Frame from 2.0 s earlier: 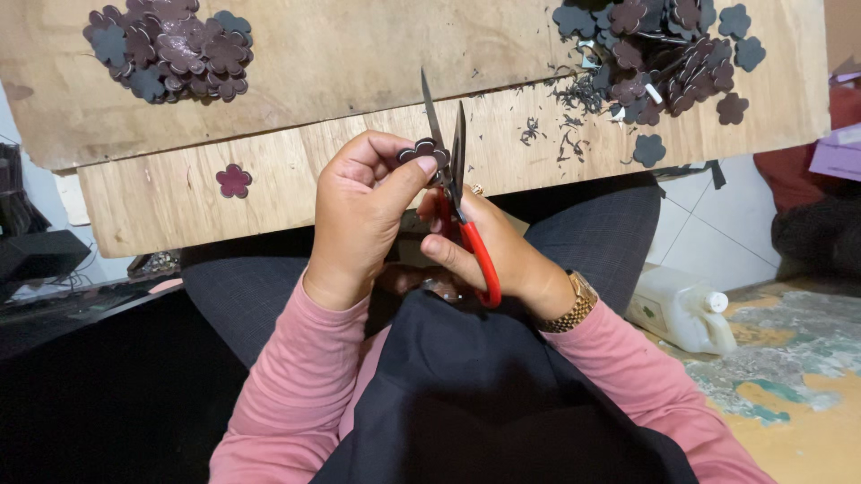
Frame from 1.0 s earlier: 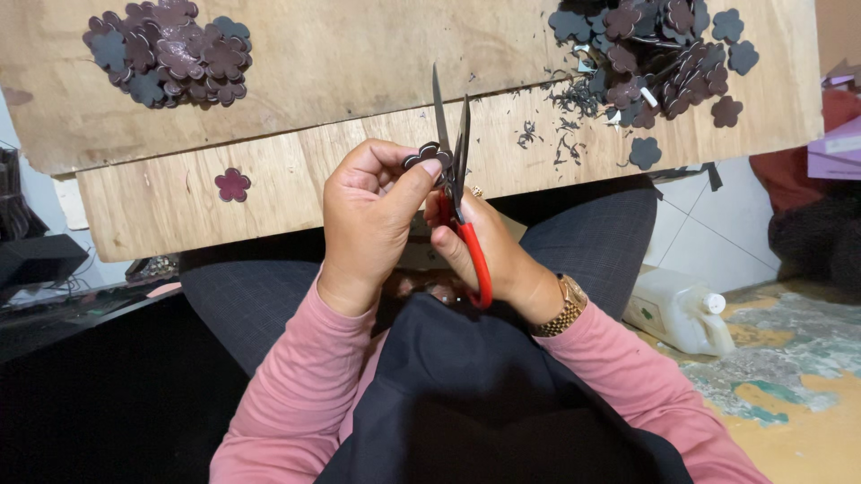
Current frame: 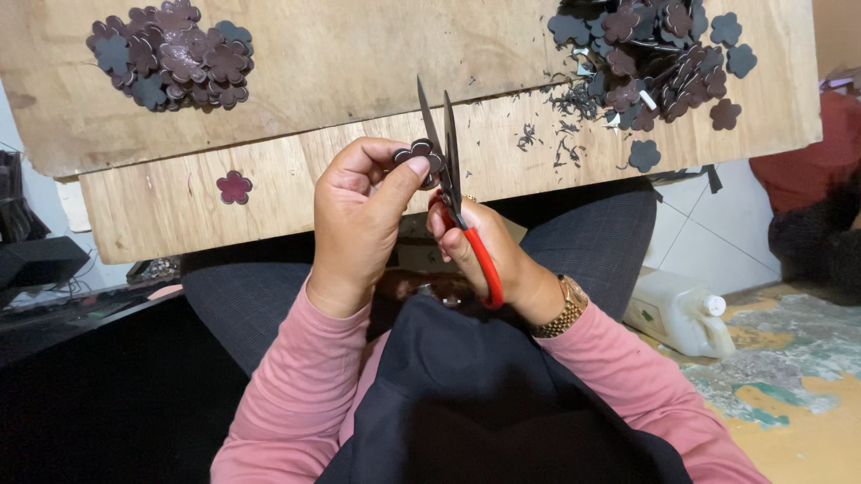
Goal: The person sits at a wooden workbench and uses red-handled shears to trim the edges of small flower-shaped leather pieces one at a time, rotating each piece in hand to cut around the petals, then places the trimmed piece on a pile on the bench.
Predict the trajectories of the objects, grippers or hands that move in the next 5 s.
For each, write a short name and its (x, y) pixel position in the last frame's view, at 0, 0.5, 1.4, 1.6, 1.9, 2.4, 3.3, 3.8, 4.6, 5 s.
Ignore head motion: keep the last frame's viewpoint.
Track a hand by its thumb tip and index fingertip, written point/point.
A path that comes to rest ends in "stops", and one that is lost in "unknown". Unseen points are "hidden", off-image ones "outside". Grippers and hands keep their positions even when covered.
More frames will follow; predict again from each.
red-handled shears: (451, 200) (448, 200) (446, 201) (466, 193) (463, 195) (457, 201) (456, 204) (516, 182) (464, 211) (461, 212)
dark brown leather flower piece: (420, 160) (411, 160) (399, 153) (401, 153) (409, 157) (434, 177) (429, 175) (444, 185) stops
left hand: (418, 165)/(414, 158) (411, 162)/(405, 153) (400, 161)/(384, 132) (400, 159)/(391, 143) (409, 162)/(402, 141) (435, 180)/(432, 166) (428, 171)/(431, 165) (447, 192)/(439, 159) (433, 177)/(435, 169) (438, 182)/(440, 176)
right hand: (452, 242)/(439, 237) (444, 241)/(442, 242) (448, 251)/(444, 243) (470, 236)/(441, 226) (466, 240)/(439, 227) (459, 245)/(436, 231) (456, 249)/(436, 231) (472, 209)/(467, 194) (446, 265)/(436, 221) (443, 263)/(436, 220)

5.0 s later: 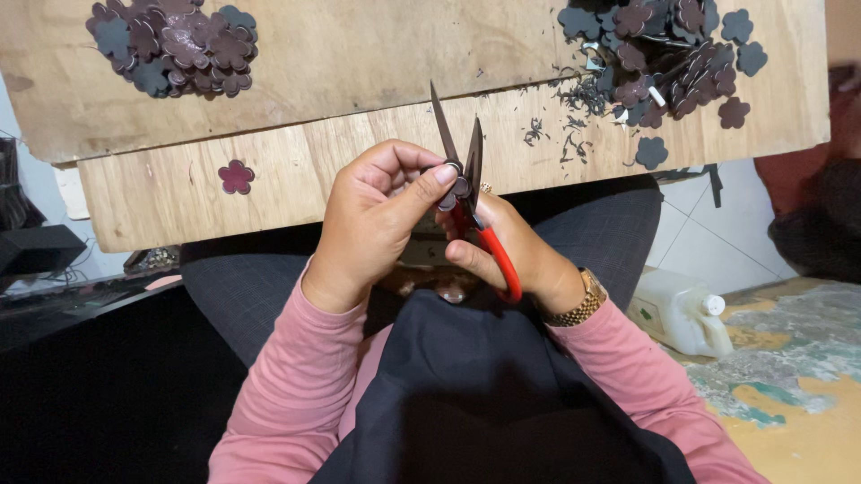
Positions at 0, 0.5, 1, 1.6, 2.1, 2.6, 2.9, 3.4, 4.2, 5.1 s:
dark brown leather flower piece: (448, 184) (451, 183) (446, 181) (435, 188) (425, 177) (423, 172) (421, 166) (414, 155) (413, 148) (427, 158)
left hand: (445, 174)/(447, 169) (449, 170)/(449, 167) (445, 168)/(446, 165) (437, 177)/(434, 173) (432, 174)/(429, 159) (432, 170)/(426, 155) (429, 167)/(422, 154) (421, 162)/(408, 128) (420, 158)/(396, 114) (432, 165)/(423, 147)
right hand: (447, 256)/(441, 214) (451, 242)/(446, 218) (458, 237)/(445, 228) (461, 242)/(456, 236) (456, 235)/(452, 238) (457, 230)/(454, 240) (454, 232)/(456, 241) (450, 236)/(458, 244) (453, 237)/(460, 245) (466, 245)/(445, 230)

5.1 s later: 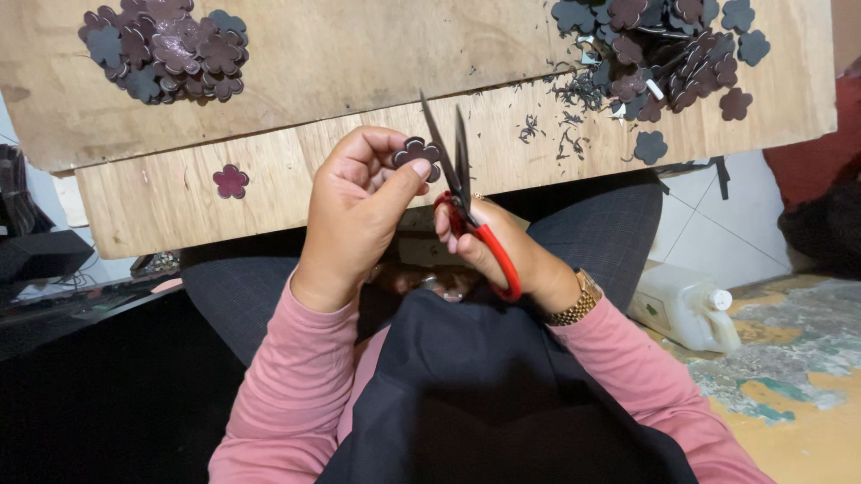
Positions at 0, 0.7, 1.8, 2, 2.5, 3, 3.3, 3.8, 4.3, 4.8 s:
dark brown leather flower piece: (417, 159) (428, 167) (438, 172) (440, 170) (448, 173) (447, 172) stops
left hand: (422, 166)/(413, 148) (430, 169)/(431, 157) (444, 167)/(443, 168) (443, 162)/(445, 160) (450, 166)/(451, 169) (448, 165)/(451, 170) (443, 162)/(449, 170) (445, 159)/(450, 165) stops
right hand: (458, 246)/(439, 230) (473, 223)/(441, 219) (464, 247)/(436, 215) (461, 251)/(436, 216) (472, 246)/(438, 216) (468, 247)/(437, 214) (468, 236)/(439, 217) (459, 237)/(442, 208) (460, 228)/(449, 218) (467, 227)/(453, 221)

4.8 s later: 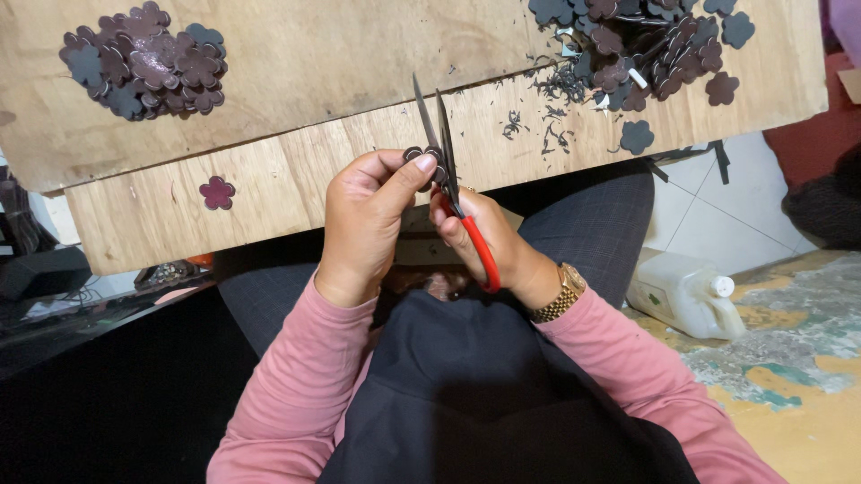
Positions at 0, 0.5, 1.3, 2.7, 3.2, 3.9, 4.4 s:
dark brown leather flower piece: (425, 167) (411, 171) (408, 172) (404, 168) (399, 162) (387, 157) (389, 156)
left hand: (424, 160)/(429, 163) (414, 166)/(414, 168) (411, 168)/(411, 169) (410, 170)/(404, 156) (404, 167)/(392, 134) (394, 165)/(368, 118) (389, 162)/(364, 118)
right hand: (448, 228)/(438, 221) (445, 235)/(443, 234) (440, 243)/(437, 231) (448, 241)/(439, 238) (446, 239)/(443, 242) (440, 242)/(443, 246) (439, 244)/(444, 244)

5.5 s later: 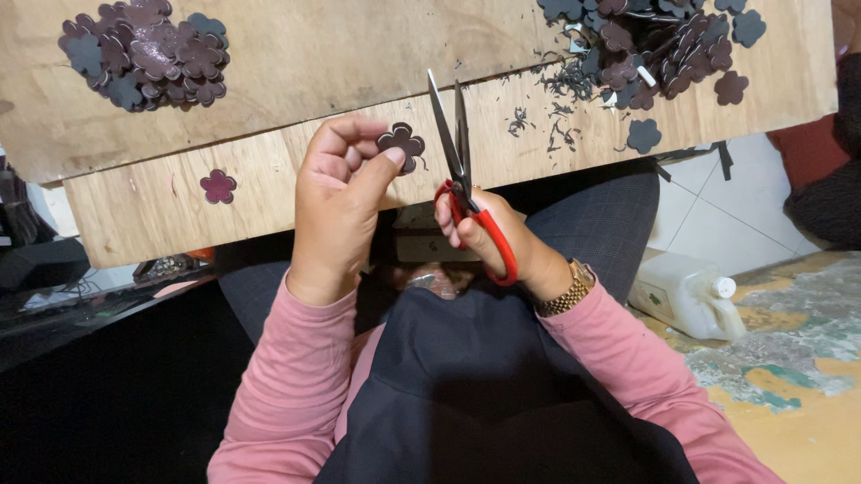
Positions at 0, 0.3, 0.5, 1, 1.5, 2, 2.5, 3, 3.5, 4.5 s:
red-handled shears: (461, 187) (453, 195) (454, 195) (455, 197) (457, 198) (458, 196) (457, 192) (507, 165) (536, 146) (533, 146)
dark brown leather flower piece: (400, 147) (418, 157) (426, 165) (429, 174) (437, 176) (440, 173) (439, 169) (434, 165) (455, 180) (435, 156)
left hand: (392, 154)/(382, 132) (416, 155)/(402, 143) (422, 169)/(418, 150) (427, 167)/(423, 158) (432, 170)/(427, 166) (435, 169)/(431, 163) (437, 164)/(430, 158) (425, 169)/(422, 120) (445, 201)/(431, 124) (433, 167)/(435, 146)
right hand: (463, 230)/(442, 222) (450, 242)/(429, 205) (448, 241)/(428, 215) (451, 244)/(433, 217) (457, 242)/(435, 220) (457, 234)/(436, 218) (446, 221)/(441, 224) (475, 185)/(466, 186) (469, 176)/(489, 160) (477, 176)/(485, 166)

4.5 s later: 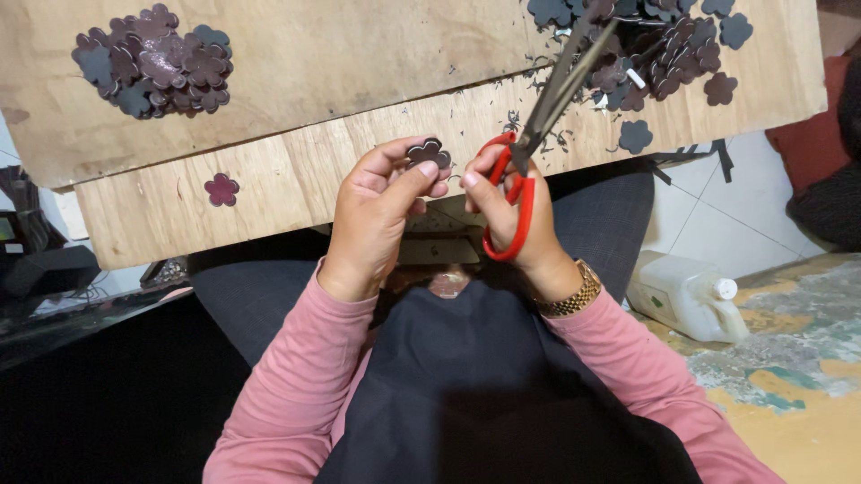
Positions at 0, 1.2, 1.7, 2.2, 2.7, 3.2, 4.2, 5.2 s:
red-handled shears: (523, 148) (450, 208) (451, 208) (450, 208) (446, 210) (444, 210) (445, 215) (441, 218)
dark brown leather flower piece: (428, 159) (410, 179) (414, 181) (410, 183) (409, 182) (402, 181) (395, 175) (390, 170)
left hand: (426, 169)/(427, 149) (417, 177)/(421, 178) (420, 179)/(423, 180) (418, 182)/(421, 183) (417, 182)/(420, 180) (413, 180)/(416, 174) (404, 179)/(407, 180) (388, 175)/(384, 167)
right hand: (470, 177)/(478, 168) (433, 256)/(426, 209) (438, 250)/(431, 218) (452, 247)/(450, 242) (455, 252)/(424, 225) (450, 248)/(441, 245) (448, 249)/(450, 252) (447, 256)/(453, 256)

